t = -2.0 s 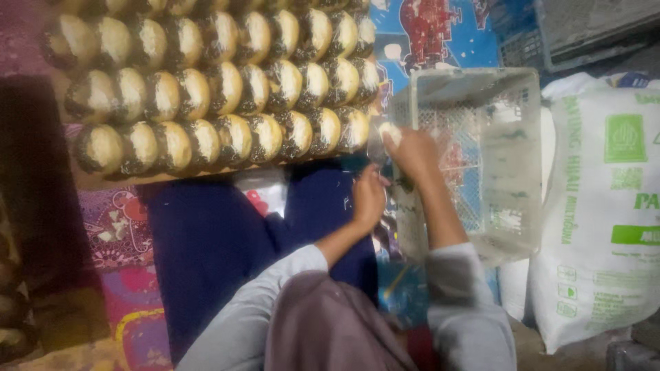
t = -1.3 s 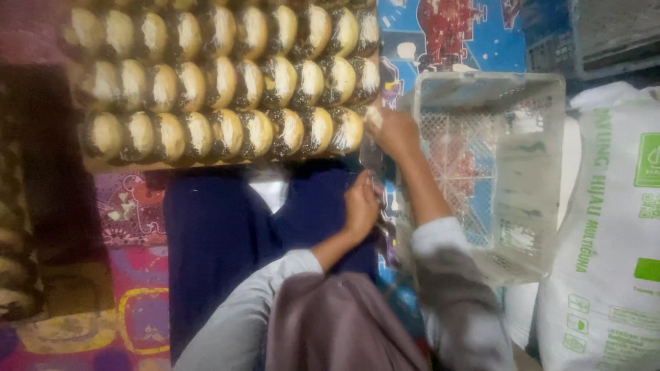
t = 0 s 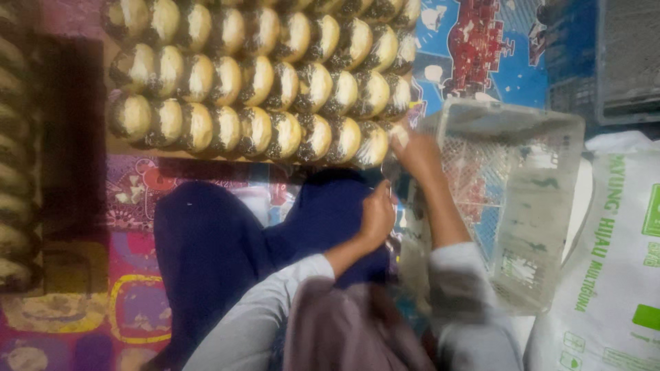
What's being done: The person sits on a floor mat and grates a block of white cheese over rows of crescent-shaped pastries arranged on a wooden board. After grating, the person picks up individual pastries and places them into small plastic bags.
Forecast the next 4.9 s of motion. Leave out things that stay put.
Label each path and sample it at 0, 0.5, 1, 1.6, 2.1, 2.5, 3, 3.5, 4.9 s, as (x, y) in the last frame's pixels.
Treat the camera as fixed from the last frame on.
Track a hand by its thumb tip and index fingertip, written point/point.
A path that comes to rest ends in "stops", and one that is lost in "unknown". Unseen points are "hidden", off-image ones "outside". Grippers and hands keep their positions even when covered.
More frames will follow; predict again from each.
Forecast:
white cheese block: (398, 135) (416, 135) (454, 111) (129, 165) (60, 207) (74, 271) (326, 305) (390, 339) hidden
small metal hand grater: (392, 170) (392, 191) (371, 179) (82, 172) (85, 200) (53, 266) (128, 254) (197, 206) (79, 163)
left hand: (385, 194)/(391, 182) (371, 229)/(382, 217) (344, 215)/(354, 203) (86, 208)/(80, 208) (83, 213)/(84, 208) (73, 294)/(86, 275) (159, 324)/(176, 303) (210, 266)/(223, 262) (248, 206)/(241, 198)
right hand: (391, 137)/(401, 130) (409, 129)/(408, 130) (448, 105)/(439, 105) (117, 170)/(137, 171) (33, 193)/(57, 195) (66, 264)/(56, 266) (335, 303)/(320, 293) (386, 336)/(402, 332) (140, 192)/(147, 193)

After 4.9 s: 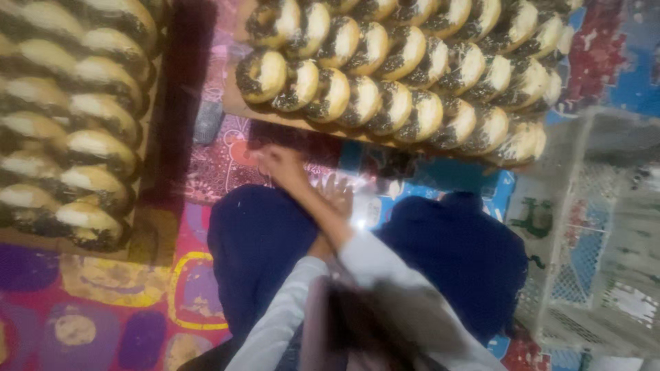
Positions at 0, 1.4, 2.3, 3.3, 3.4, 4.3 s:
chocolate and cream ring pastry: (262, 75) (262, 75) (262, 75) (262, 75) (262, 75) (251, 156)
clear plastic bag with red logo: hidden (282, 178) (283, 209) (224, 149) (178, 119) (203, 106)
left hand: (351, 193)/(344, 184) (269, 164)/(266, 160) (296, 190)/(296, 177) (198, 127)/(187, 117) (182, 124)/(165, 111) (188, 110)/(192, 94)
right hand: (260, 156)/(262, 159) (305, 269)/(300, 247) (301, 198)/(293, 185) (249, 143)/(238, 135) (249, 126)/(241, 111) (240, 182)/(257, 126)

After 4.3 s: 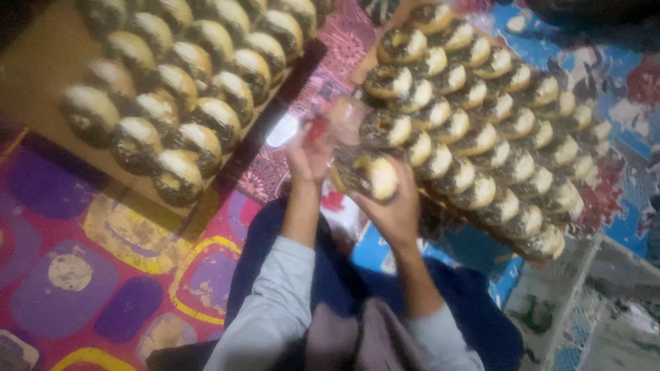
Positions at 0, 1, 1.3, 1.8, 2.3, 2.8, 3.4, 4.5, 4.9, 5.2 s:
chocolate and cream ring pastry: (369, 177) (333, 239) (311, 282) (315, 264) (321, 265) (354, 260) (416, 259) stops
chocolate and cream ring pastry: (386, 130) (386, 130) (386, 130) (386, 130) (386, 130) (386, 130) (386, 130) (386, 130) (391, 137) (372, 176)
clear plastic bag with red logo: (328, 129) (332, 239) (313, 270) (317, 257) (321, 265) (351, 260) (416, 259) stops
clear plastic bag with red logo: hidden hidden hidden hidden hidden hidden (355, 213) (354, 180) (334, 133) (350, 145)
left hand: (302, 127)/(311, 118) (318, 248)/(322, 239) (294, 258)/(297, 246) (303, 263)/(303, 253) (299, 256)/(299, 258) (341, 256)/(337, 255) (340, 196)/(343, 193) (343, 163)/(341, 150) (290, 135)/(317, 127) (310, 145)/(334, 127)
right hand: (351, 194)/(384, 157) (343, 248)/(341, 230) (314, 275)/(311, 261) (345, 271)/(351, 241) (345, 249)/(335, 248) (365, 247)/(365, 241) (383, 216)/(389, 217) (361, 206)/(357, 182) (384, 156)/(416, 127) (366, 199)/(394, 170)

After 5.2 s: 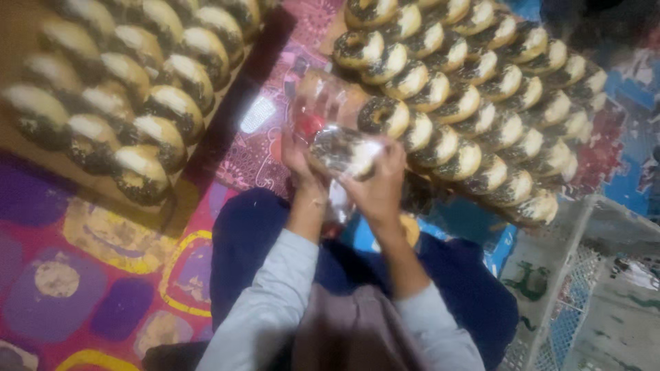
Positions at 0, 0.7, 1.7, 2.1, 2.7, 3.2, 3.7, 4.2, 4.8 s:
chocolate and cream ring pastry: (343, 153) (295, 236) (290, 245) (284, 230) (408, 235) (414, 232) stops
clear plastic bag with red logo: (320, 122) (297, 241) (290, 249) (285, 231) (408, 235) (414, 232) stops
clear plastic bag with red logo: hidden hidden hidden hidden (335, 200) (330, 192) (337, 197) (332, 199) (371, 176)
left hand: (279, 125)/(303, 103) (277, 237)/(281, 233) (249, 219)/(262, 206) (261, 241)/(261, 250) (321, 175)/(320, 174) (326, 164)/(309, 145) (336, 169)/(329, 170) (329, 165)/(329, 165) (374, 153)/(375, 145)
right hand: (337, 177)/(364, 144) (304, 242)/(307, 223) (312, 232)/(301, 219) (308, 225)/(312, 234) (419, 227)/(441, 220) (357, 181)/(357, 176) (356, 198)/(362, 192) (351, 211)/(349, 202) (395, 180)/(395, 164)

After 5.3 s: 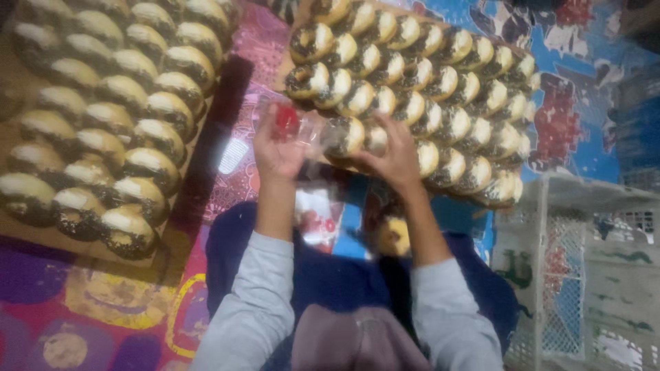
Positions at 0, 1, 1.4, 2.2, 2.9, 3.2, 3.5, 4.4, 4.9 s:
chocolate and cream ring pastry: (343, 137) (367, 183) (352, 140) (270, 254) (264, 247) (282, 251) (275, 240) (393, 242) (380, 241)
clear plastic bag with red logo: (295, 127) (302, 128) (344, 132) (270, 247) (265, 245) (282, 254) (275, 240) (393, 242) (380, 241)
left hand: (274, 113)/(276, 107) (275, 125)/(294, 104) (345, 163)/(345, 139) (244, 227)/(250, 221) (242, 242)/(247, 230) (236, 228)/(257, 223) (248, 241)/(252, 247) (394, 235)/(378, 228) (379, 237)/(379, 230)
right hand: (350, 155)/(373, 115) (355, 205)/(385, 162) (337, 163)/(372, 130) (268, 253)/(270, 251) (308, 219)/(309, 208) (294, 233)/(279, 229) (294, 223)/(290, 229) (415, 234)/(408, 230) (443, 224)/(453, 221)

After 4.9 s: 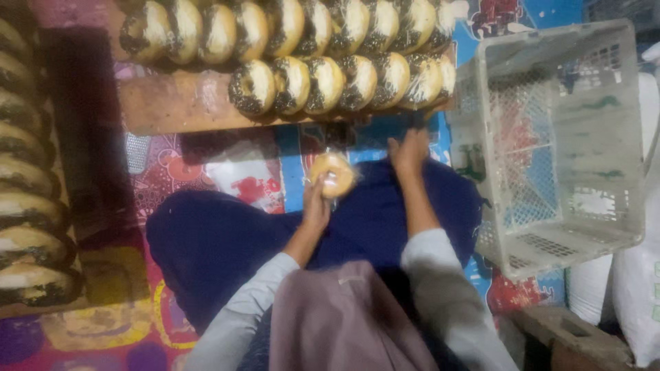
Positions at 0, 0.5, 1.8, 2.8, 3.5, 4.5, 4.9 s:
chocolate and cream ring pastry: (332, 175) (356, 181) hidden hidden hidden hidden hidden
chocolate and cream ring pastry: (253, 88) (253, 88) (253, 88) (246, 87) (206, 120) (195, 242) (202, 249)
clear plastic bag with red logo: (332, 175) (356, 181) hidden hidden hidden hidden hidden
clear plastic bag with red logo: (245, 181) (245, 181) (261, 174) (199, 104) (226, 98) (225, 217) (231, 232)
left hand: (323, 176)/(323, 167) (346, 178)/(342, 169) (238, 169)/(233, 162) (133, 126)/(148, 116) (219, 177)/(160, 144) (161, 256)/(163, 246) (129, 263)/(133, 241)
right hand: (386, 137)/(395, 129) (371, 159)/(359, 150) (274, 180)/(267, 169) (243, 116)/(236, 54) (207, 152)/(207, 96) (181, 236)/(157, 215) (210, 245)/(199, 228)

